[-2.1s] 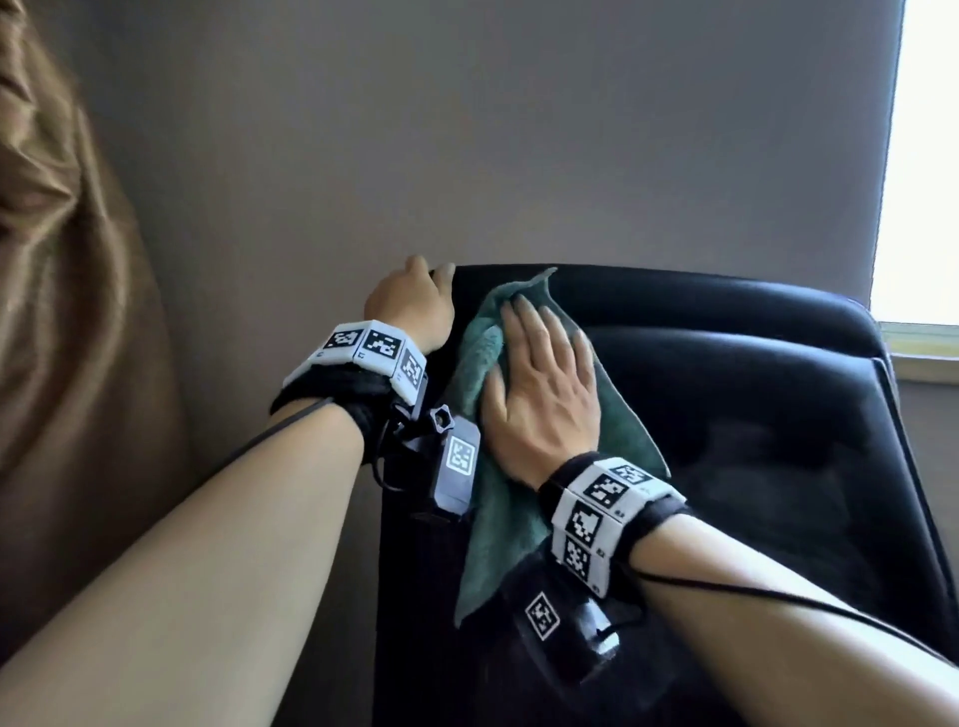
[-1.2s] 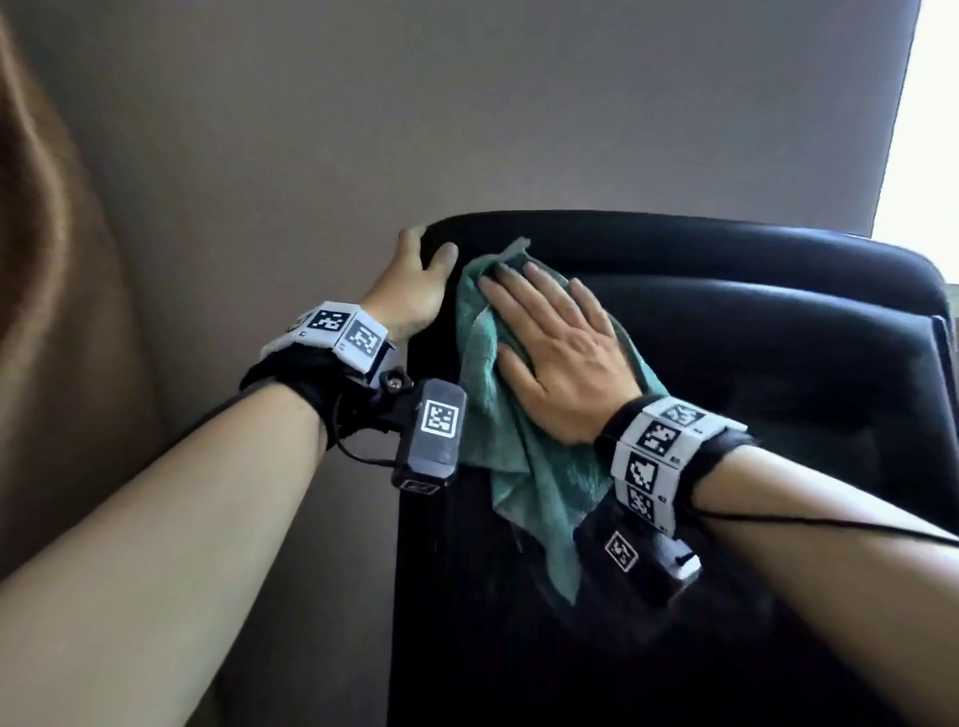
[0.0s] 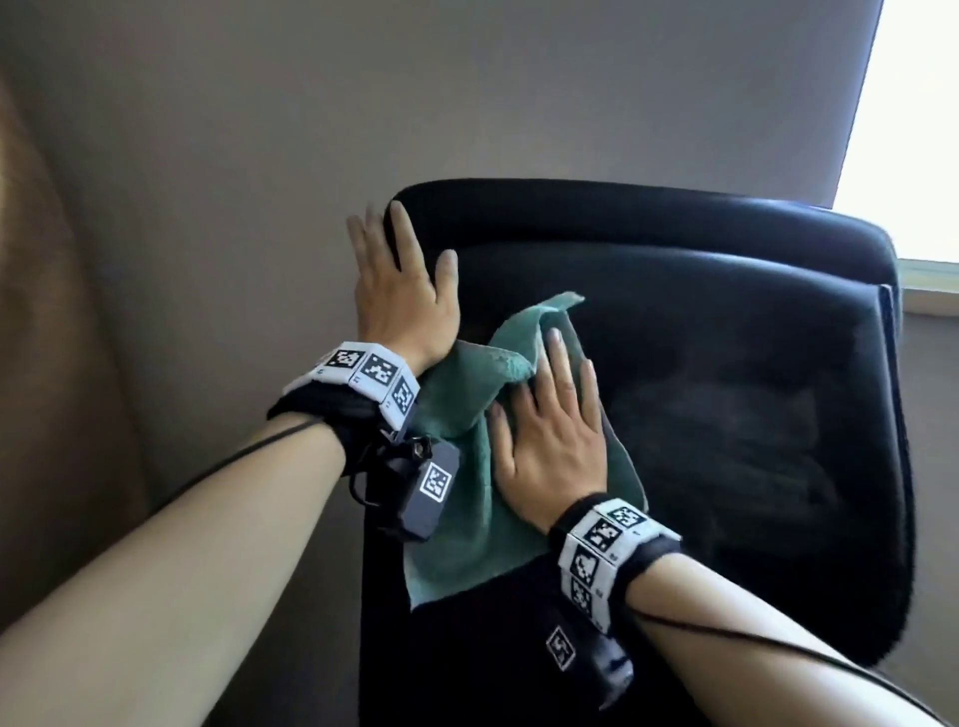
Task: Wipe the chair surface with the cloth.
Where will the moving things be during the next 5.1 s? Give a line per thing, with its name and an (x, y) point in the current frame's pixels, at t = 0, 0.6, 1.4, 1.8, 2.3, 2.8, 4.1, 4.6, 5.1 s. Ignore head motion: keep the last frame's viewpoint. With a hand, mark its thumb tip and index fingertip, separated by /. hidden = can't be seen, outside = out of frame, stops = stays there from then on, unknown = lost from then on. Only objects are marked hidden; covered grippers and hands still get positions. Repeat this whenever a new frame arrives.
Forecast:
green cleaning cloth: (502, 450) (536, 415) (596, 417) (640, 422) (715, 426) (818, 421) (813, 466) (705, 460) (637, 512)
left hand: (446, 253)/(391, 207) (468, 250)/(406, 199) (542, 295)/(528, 229) (594, 308)/(579, 245) (605, 314)/(596, 256) (768, 338)/(775, 280) (728, 342)/(733, 284) (613, 337)/(610, 273) (547, 352)/(550, 293)
right hand: (492, 403)/(513, 339) (552, 377)/(608, 329) (588, 376)/(600, 314) (626, 391)/(647, 328) (691, 381)/(710, 324) (806, 359)/(838, 301) (795, 418)/(833, 368) (667, 418)/(690, 358) (593, 465)/(600, 402)

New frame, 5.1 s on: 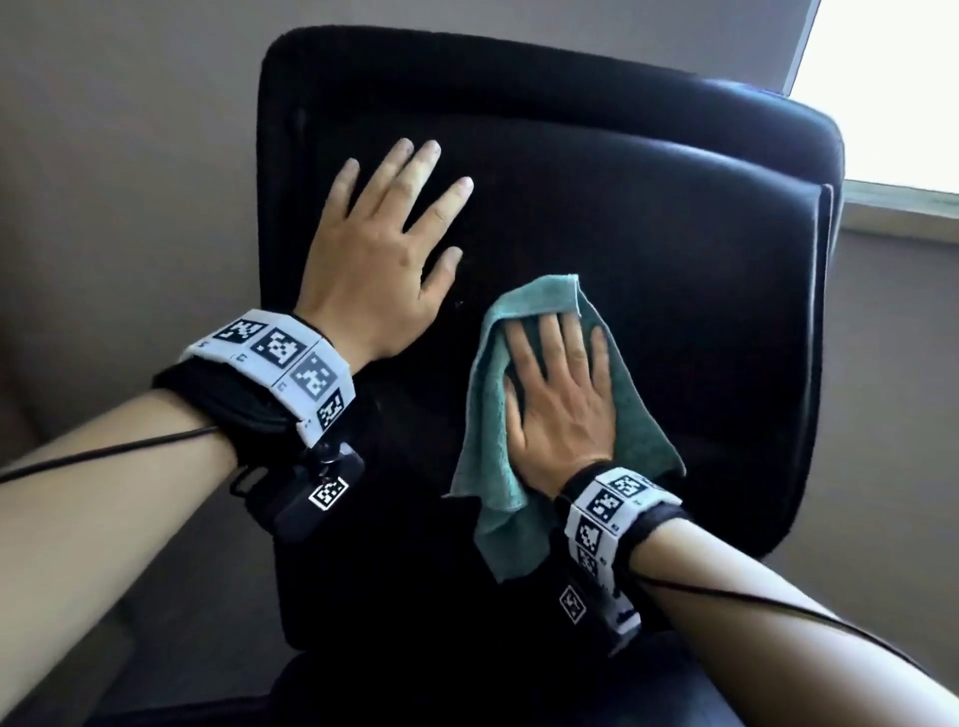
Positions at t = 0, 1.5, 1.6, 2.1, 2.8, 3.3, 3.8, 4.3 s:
green cleaning cloth: (547, 420) (393, 266) (390, 255) (411, 319) (409, 332) (385, 406) (367, 444) (346, 491)
left hand: (452, 245)/(457, 176) (303, 179)/(282, 147) (311, 194)/(278, 153) (337, 234)/(308, 164) (364, 285)/(324, 218) (309, 354)/(310, 287) (304, 247)/(304, 183) (306, 228)/(301, 168)
right hand: (506, 373)/(516, 308) (326, 193)/(307, 150) (326, 170)/(317, 121) (350, 260)/(342, 192) (351, 269)/(346, 198) (348, 360)/(349, 289) (309, 438)/(287, 394) (307, 533)/(276, 516)

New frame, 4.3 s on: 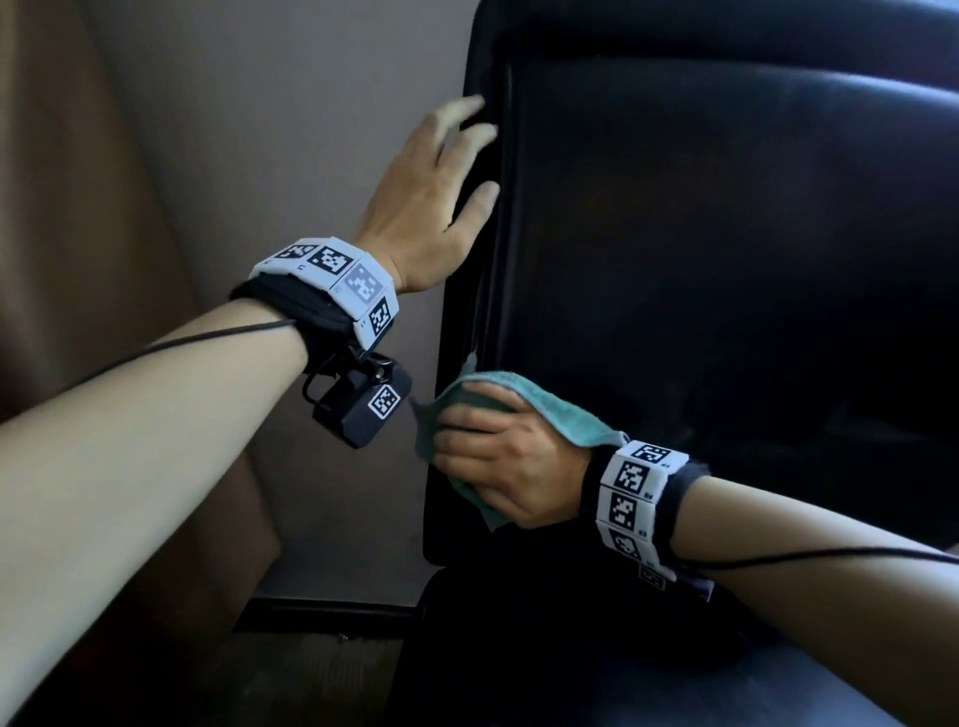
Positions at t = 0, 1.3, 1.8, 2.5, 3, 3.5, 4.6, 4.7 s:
green cleaning cloth: (502, 435) (538, 450) (596, 291) (546, 496) (537, 458) (551, 523) (610, 521) (631, 504)
left hand: (490, 181)/(484, 121) (560, 155)/(542, 70) (548, 169)/(519, 84) (526, 287)/(501, 220) (525, 285)/(502, 218) (560, 312)/(553, 223) (619, 346)/(601, 259) (617, 344)/(601, 257)
right hand: (469, 467)/(440, 449) (518, 413)/(524, 422) (642, 234)/(642, 193) (530, 526)/(485, 486) (508, 446)/(473, 401) (516, 526)/(492, 510) (613, 516)/(574, 491) (626, 496)/(587, 477)

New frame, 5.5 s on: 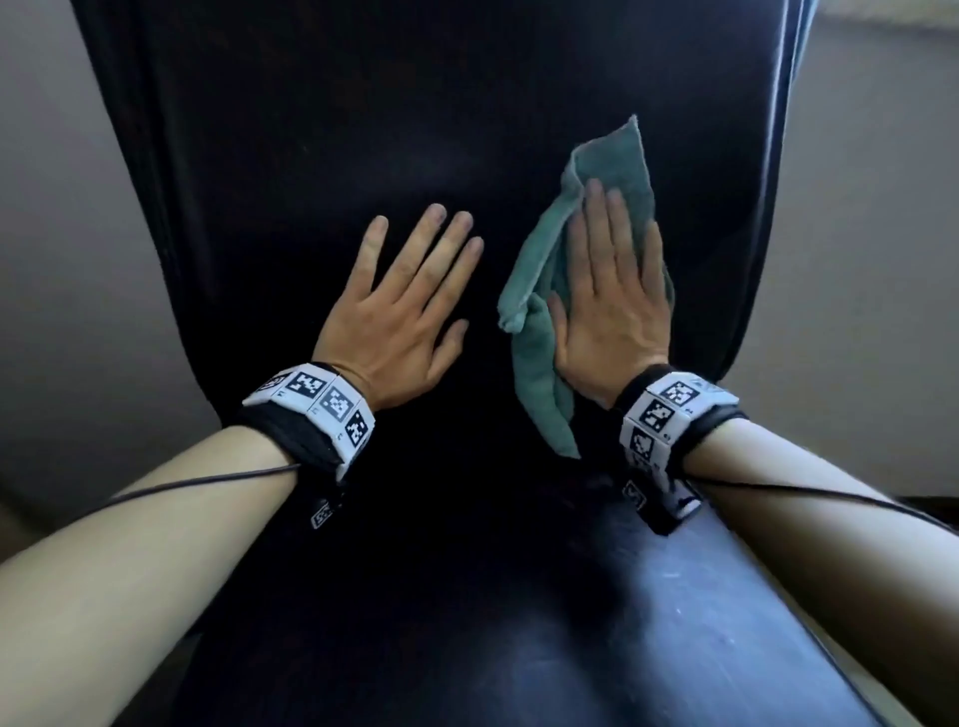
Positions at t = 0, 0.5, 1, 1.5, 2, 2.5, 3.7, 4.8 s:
green cleaning cloth: (577, 285) (597, 392) (618, 436) (661, 287) (669, 293) (573, 129) outside (374, 94)
left hand: (464, 316)/(472, 235) (467, 316)/(473, 235) (465, 320)/(471, 241) (465, 320)/(469, 240) (463, 321)/(463, 242) (284, 202)/(245, 87) outside outside
right hand: (549, 290)/(581, 206) (595, 401)/(540, 348) (642, 423)/(593, 419) (664, 282)/(700, 190) (696, 276)/(750, 263) (526, 132)/(594, 34) outside (317, 121)/outside

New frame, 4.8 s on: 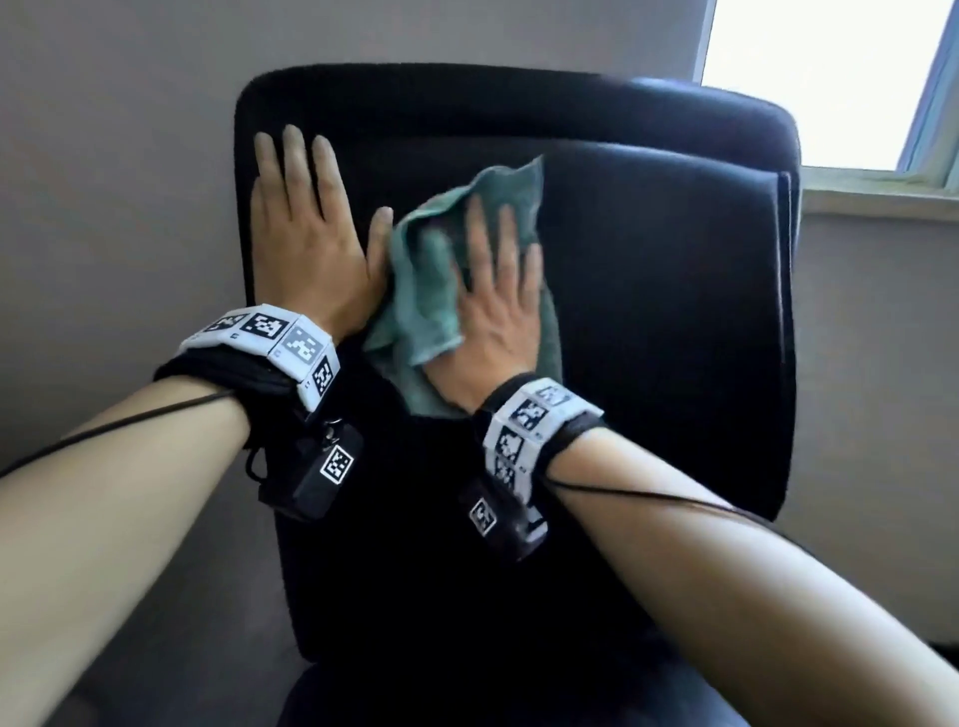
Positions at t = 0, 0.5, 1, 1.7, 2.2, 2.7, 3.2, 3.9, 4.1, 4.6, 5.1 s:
green cleaning cloth: (457, 292) (661, 343) (426, 456) (705, 507) (705, 665) (537, 703) outside outside outside outside outside
left hand: (380, 208)/(312, 147) (376, 247)/(319, 176) (325, 345)/(296, 276) (529, 504)/(510, 424) (611, 642)/(597, 641) (401, 695)/(372, 658) outside/(310, 687) outside outside/(262, 725) outside outside
right hand: (412, 313)/(438, 225) (586, 327)/(562, 321) (392, 473)/(409, 392) (664, 522)/(739, 434) (690, 629)/(731, 637) outside/(506, 659) outside/(434, 712) outside outside outside outside

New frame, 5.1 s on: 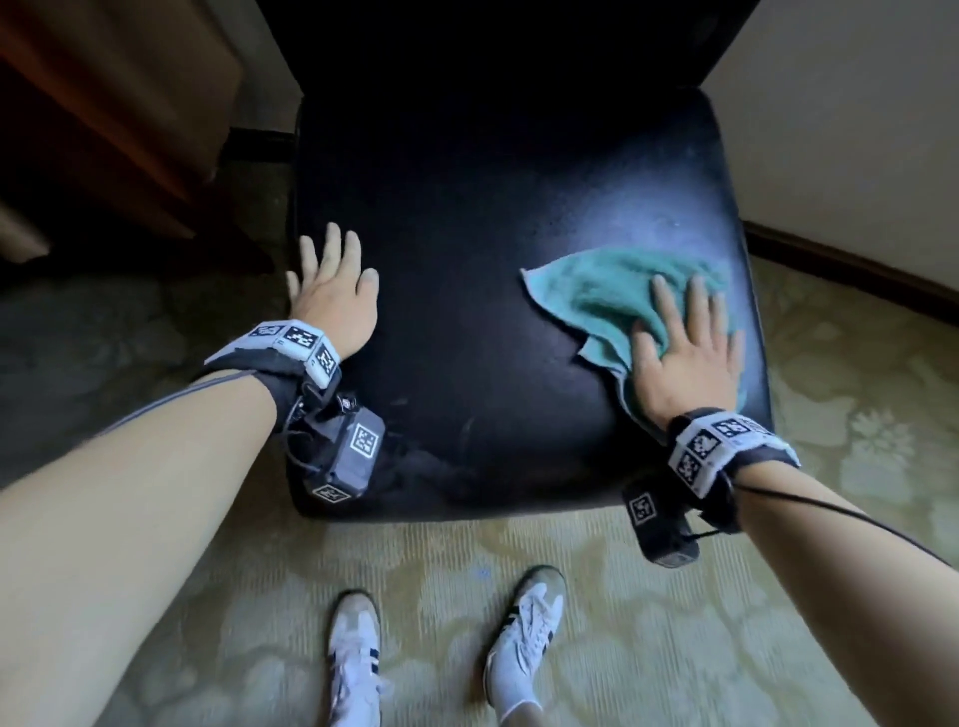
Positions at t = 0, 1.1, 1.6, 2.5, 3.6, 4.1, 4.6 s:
green cleaning cloth: (637, 318) (409, 458) (693, 402) (718, 402) (339, 236) (377, 341) (528, 404)
black leather swivel chair: (517, 225) (534, 289) (522, 278) (510, 243) (533, 240) (551, 209) (497, 207)
left hand: (365, 269)/(350, 234) (381, 332)/(370, 284) (364, 329)/(365, 290) (488, 373)/(500, 334) (239, 300)/(259, 291) (240, 334)/(262, 333) (326, 437)/(330, 450)
right hand: (637, 329)/(657, 278) (321, 506)/(330, 437) (686, 428)/(736, 375) (743, 417)/(786, 406) (318, 238)/(328, 187) (380, 368)/(360, 307) (547, 399)/(533, 348)

